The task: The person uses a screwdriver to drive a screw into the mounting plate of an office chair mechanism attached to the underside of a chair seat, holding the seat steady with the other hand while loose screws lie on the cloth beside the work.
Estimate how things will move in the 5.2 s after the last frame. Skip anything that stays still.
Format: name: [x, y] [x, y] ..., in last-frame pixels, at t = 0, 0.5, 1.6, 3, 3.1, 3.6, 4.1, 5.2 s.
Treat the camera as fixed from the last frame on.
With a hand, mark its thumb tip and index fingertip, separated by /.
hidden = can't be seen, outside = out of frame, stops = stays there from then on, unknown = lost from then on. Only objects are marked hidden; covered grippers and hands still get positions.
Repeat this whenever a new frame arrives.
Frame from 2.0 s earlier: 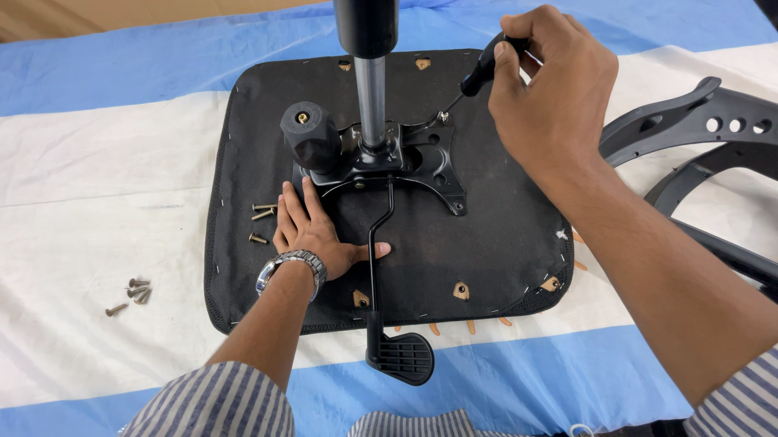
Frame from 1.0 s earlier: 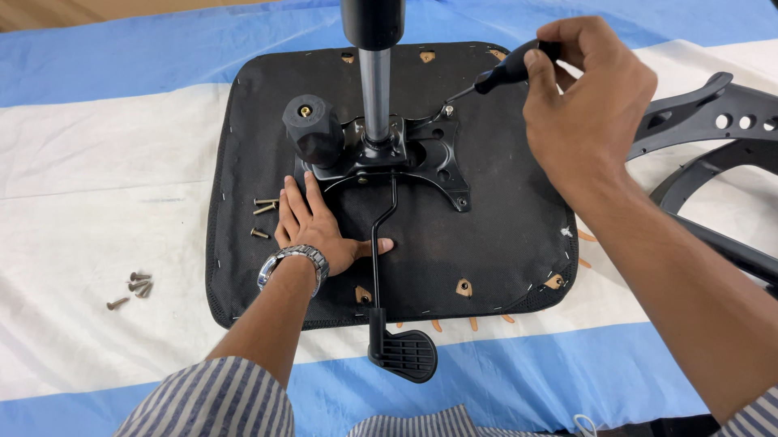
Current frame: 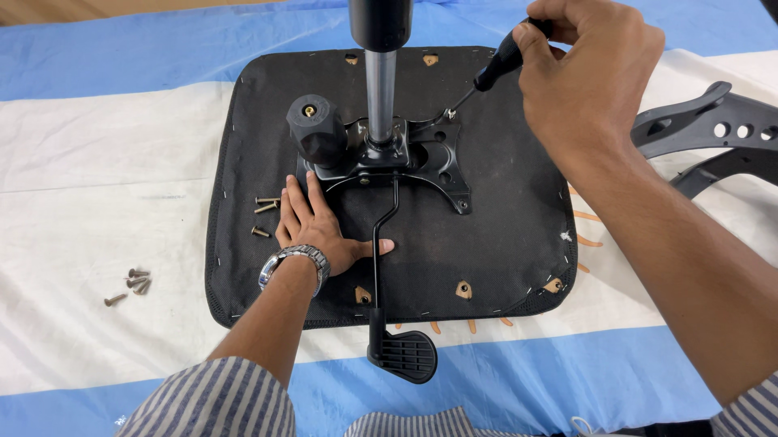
black-handled screwdriver: [496, 67] [498, 67] [482, 71] [480, 68] [482, 66] [485, 68] [491, 71] [488, 79]
right hand: [528, 30]/[532, 11] [529, 29]/[537, 21] [501, 40]/[506, 33] [494, 33]/[498, 23] [501, 32]/[500, 17] [499, 31]/[503, 25] [518, 48]/[516, 21] [510, 62]/[518, 41]

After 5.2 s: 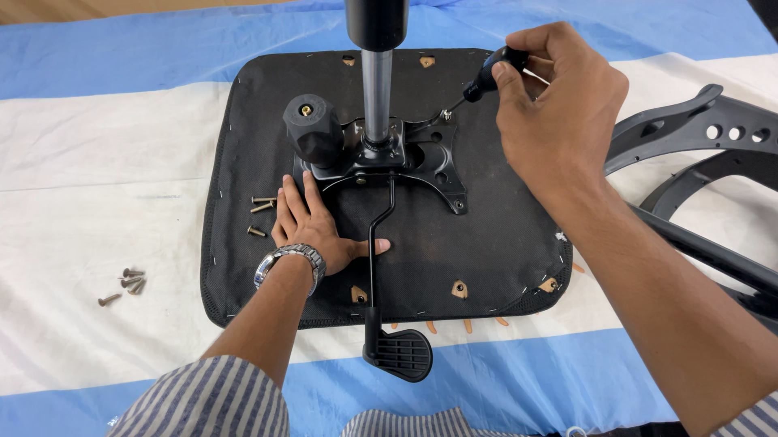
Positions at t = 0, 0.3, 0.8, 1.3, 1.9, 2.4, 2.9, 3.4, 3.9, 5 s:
right hand: [505, 63]/[514, 43] [496, 60]/[508, 53] [517, 63]/[514, 34] [509, 70]/[520, 41] [505, 71]/[508, 44] [506, 60]/[513, 48] [514, 58]/[521, 41] [517, 59]/[528, 36] [510, 56]/[513, 43] [520, 68]/[521, 44]

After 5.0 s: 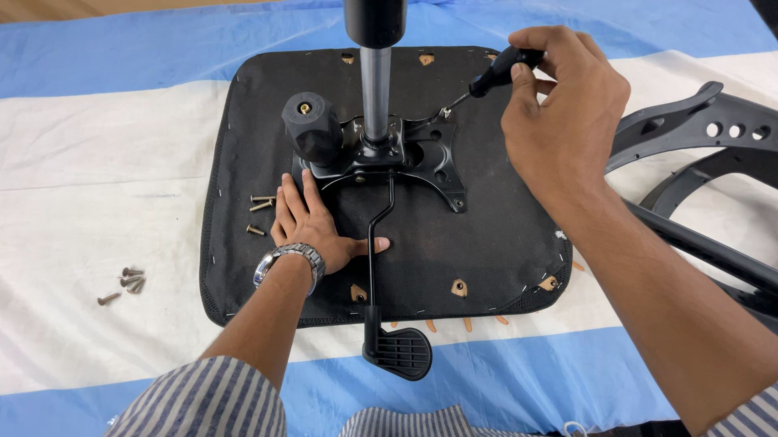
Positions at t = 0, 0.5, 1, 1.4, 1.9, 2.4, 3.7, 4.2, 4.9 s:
black-handled screwdriver: [491, 78] [485, 80] [494, 79] [496, 76] [495, 93] [479, 90] [497, 90] [500, 130] [483, 126]
left hand: [387, 245]/[302, 171] [387, 245]/[302, 171] [387, 245]/[303, 171] [387, 245]/[302, 171] [388, 245]/[302, 171] [388, 245]/[303, 171] [386, 243]/[301, 169] [343, 229]/[313, 200] [437, 153]/[439, 139]
right hand: [520, 66]/[521, 41] [507, 57]/[513, 47] [523, 55]/[531, 38] [527, 55]/[527, 30] [508, 72]/[521, 55] [463, 90]/[500, 82] [517, 75]/[524, 54] [515, 112]/[534, 85] [476, 118]/[489, 88]

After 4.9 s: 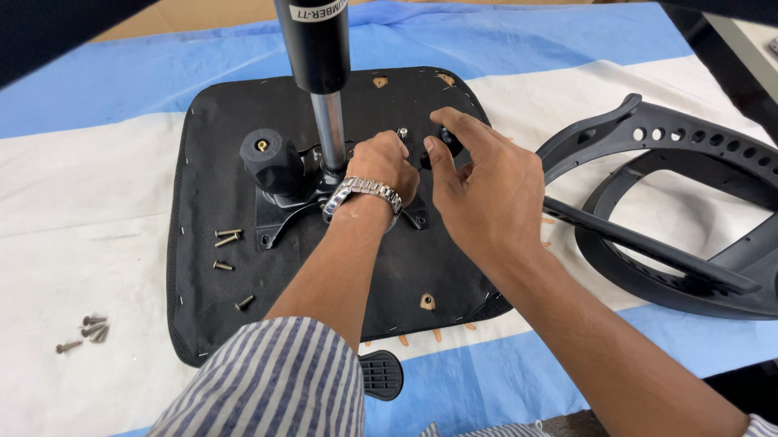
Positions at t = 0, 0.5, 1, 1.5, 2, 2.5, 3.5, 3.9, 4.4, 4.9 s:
black-handled screwdriver: [436, 151] [430, 144] [442, 137] [454, 139] [444, 141] [445, 148] [432, 109] [427, 105] [411, 110] [425, 96]
left hand: [398, 169]/[400, 154] [414, 170]/[405, 143] [406, 140]/[403, 130] [411, 147]/[401, 125] [413, 138]/[405, 125] [413, 160]/[393, 138] [316, 248]/[246, 227] [331, 254]/[255, 227] stops
right hand: [429, 144]/[438, 115] [422, 137]/[426, 107] [444, 115]/[450, 87] [465, 115]/[478, 89] [448, 116]/[457, 89] [438, 147]/[450, 109] [434, 106]/[444, 71] [428, 95]/[436, 57] [404, 92]/[411, 64] [426, 71]/[450, 53]

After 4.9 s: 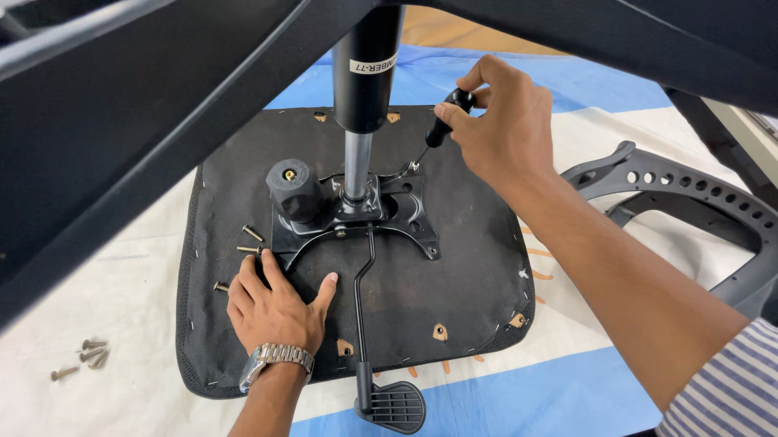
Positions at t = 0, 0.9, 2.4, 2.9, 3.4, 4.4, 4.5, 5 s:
black-handled screwdriver: [439, 130] [420, 140] [431, 135] stops
left hand: [334, 278]/[261, 253] [334, 280]/[260, 254] [361, 300]/[259, 249] [357, 307]/[257, 248] stops
right hand: [441, 107]/[464, 92] [415, 121]/[417, 103] [437, 113]/[438, 102] [432, 114]/[436, 99] [436, 114]/[441, 100] [436, 112]/[437, 92] stops

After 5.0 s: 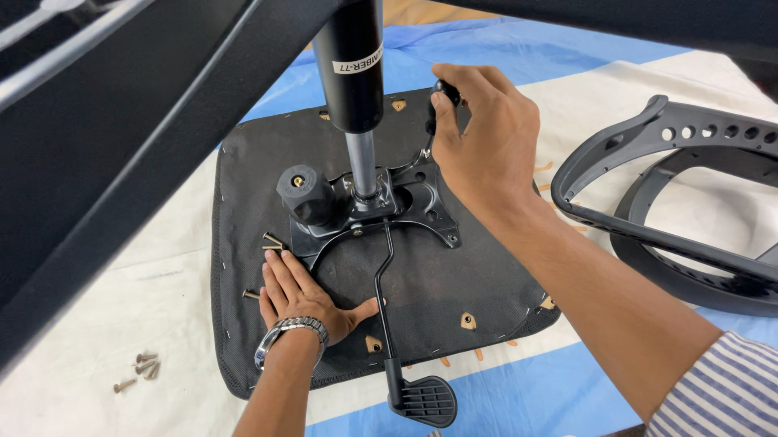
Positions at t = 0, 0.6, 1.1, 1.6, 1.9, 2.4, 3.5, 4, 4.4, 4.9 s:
black-handled screwdriver: [434, 120] [438, 121] [436, 120] [437, 121] [440, 118] [445, 122] [446, 124] [447, 118] [452, 116] [440, 119]
right hand: [438, 95]/[440, 75] [444, 99]/[445, 83] [439, 94]/[441, 85] [439, 86]/[445, 73] [449, 93]/[451, 74] [447, 92]/[456, 81] [453, 99]/[455, 86] [463, 94]/[465, 76] [468, 100]/[474, 75] [448, 93]/[450, 72]

